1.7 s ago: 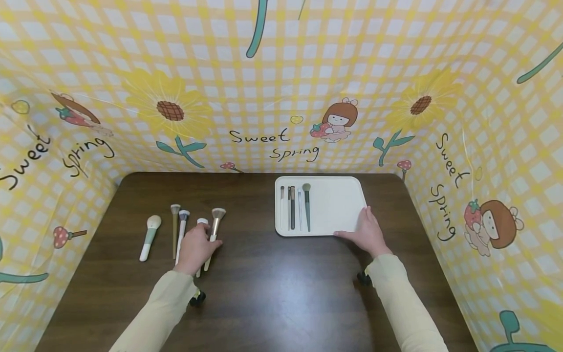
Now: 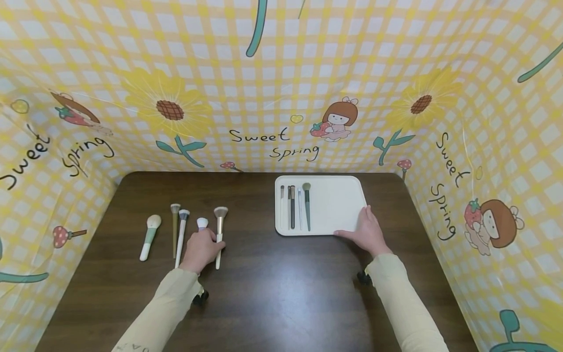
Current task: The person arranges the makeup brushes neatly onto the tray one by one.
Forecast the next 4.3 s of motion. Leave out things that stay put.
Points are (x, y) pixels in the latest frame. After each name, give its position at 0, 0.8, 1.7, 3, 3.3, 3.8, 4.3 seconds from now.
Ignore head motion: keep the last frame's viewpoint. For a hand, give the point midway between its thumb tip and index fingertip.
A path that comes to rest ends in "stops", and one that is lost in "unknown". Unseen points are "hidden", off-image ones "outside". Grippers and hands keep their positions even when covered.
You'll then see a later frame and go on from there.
cream makeup brush with gold ferrule: (219, 238) (222, 231) (225, 220) (248, 211) (254, 210) (262, 207) (274, 205)
left hand: (213, 244) (216, 239) (219, 224) (239, 217) (245, 216) (253, 214) (264, 212)

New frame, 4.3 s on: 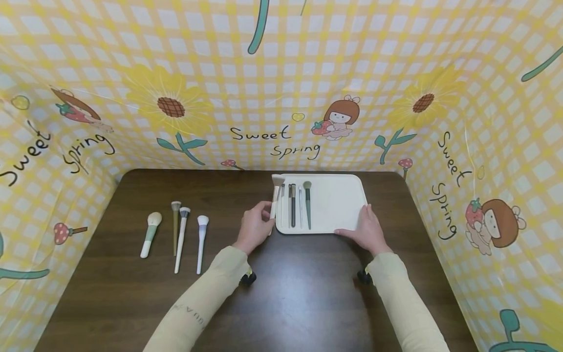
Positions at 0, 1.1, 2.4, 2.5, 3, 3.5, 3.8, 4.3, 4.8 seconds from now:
cream makeup brush with gold ferrule: (274, 203) (292, 199) (316, 193) (318, 192) (321, 194) (318, 199) stops
left hand: (265, 211) (280, 206) (305, 198) (307, 198) (310, 200) (310, 207) (308, 212) stops

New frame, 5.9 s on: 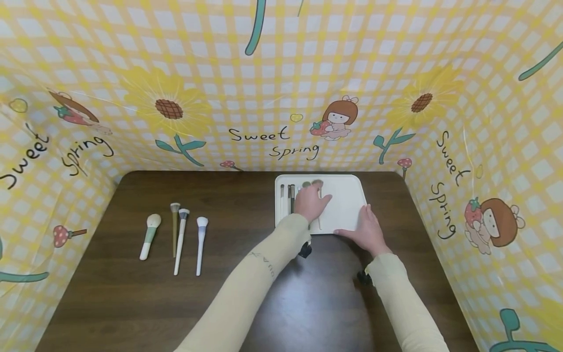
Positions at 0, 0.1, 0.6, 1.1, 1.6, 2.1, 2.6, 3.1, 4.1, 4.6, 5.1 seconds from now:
left hand: (317, 188) (316, 188) (315, 187) (303, 181) (288, 176) (266, 173) (248, 173) (232, 184) (197, 204) (194, 224) (193, 241)

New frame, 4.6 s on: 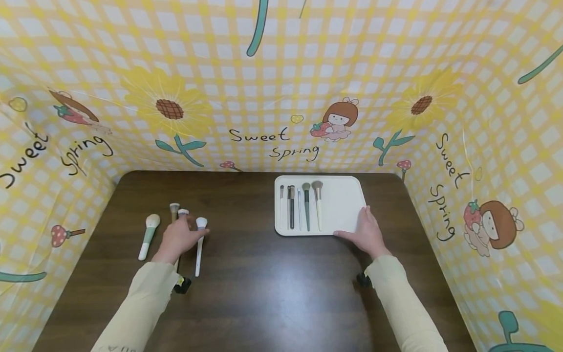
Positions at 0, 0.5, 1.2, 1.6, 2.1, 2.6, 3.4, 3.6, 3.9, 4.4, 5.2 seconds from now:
white makeup brush with lavender ferrule: (199, 246) (201, 246) (204, 245) (205, 240) (208, 230) (216, 221) (227, 209) (229, 207) (236, 204) (247, 202) (267, 200)
left hand: (193, 225) (193, 241) (196, 245) (197, 240) (201, 228) (208, 217) (219, 205) (223, 205) (229, 203) (239, 198) (259, 196)

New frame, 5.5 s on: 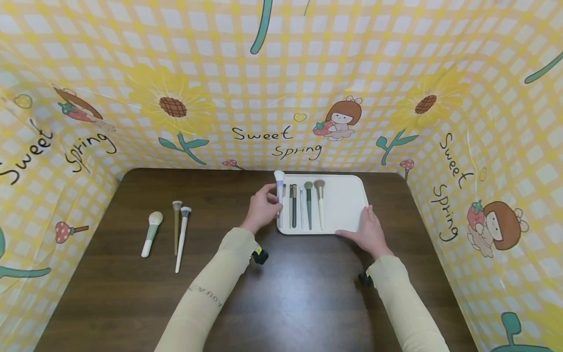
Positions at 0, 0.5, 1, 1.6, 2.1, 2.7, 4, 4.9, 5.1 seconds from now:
white makeup brush with lavender ferrule: (280, 198) (289, 197) (297, 195) (309, 193) (314, 195) (319, 195) (332, 204) stops
left hand: (270, 194) (279, 194) (286, 193) (299, 196) (305, 198) (310, 197) (323, 203) stops

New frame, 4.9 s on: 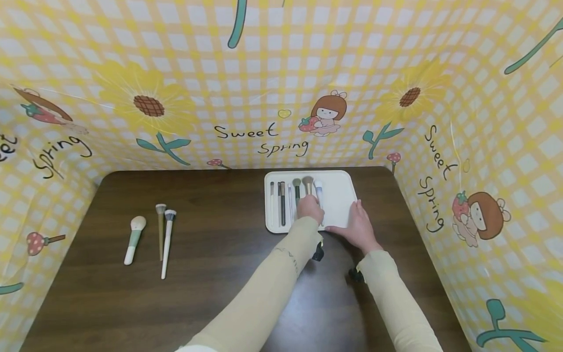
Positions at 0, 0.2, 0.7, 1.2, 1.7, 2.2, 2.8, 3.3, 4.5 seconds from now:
left hand: (311, 207) (311, 204) (311, 184) (305, 175) (289, 179) (263, 185) (227, 202) (188, 203) (160, 244)

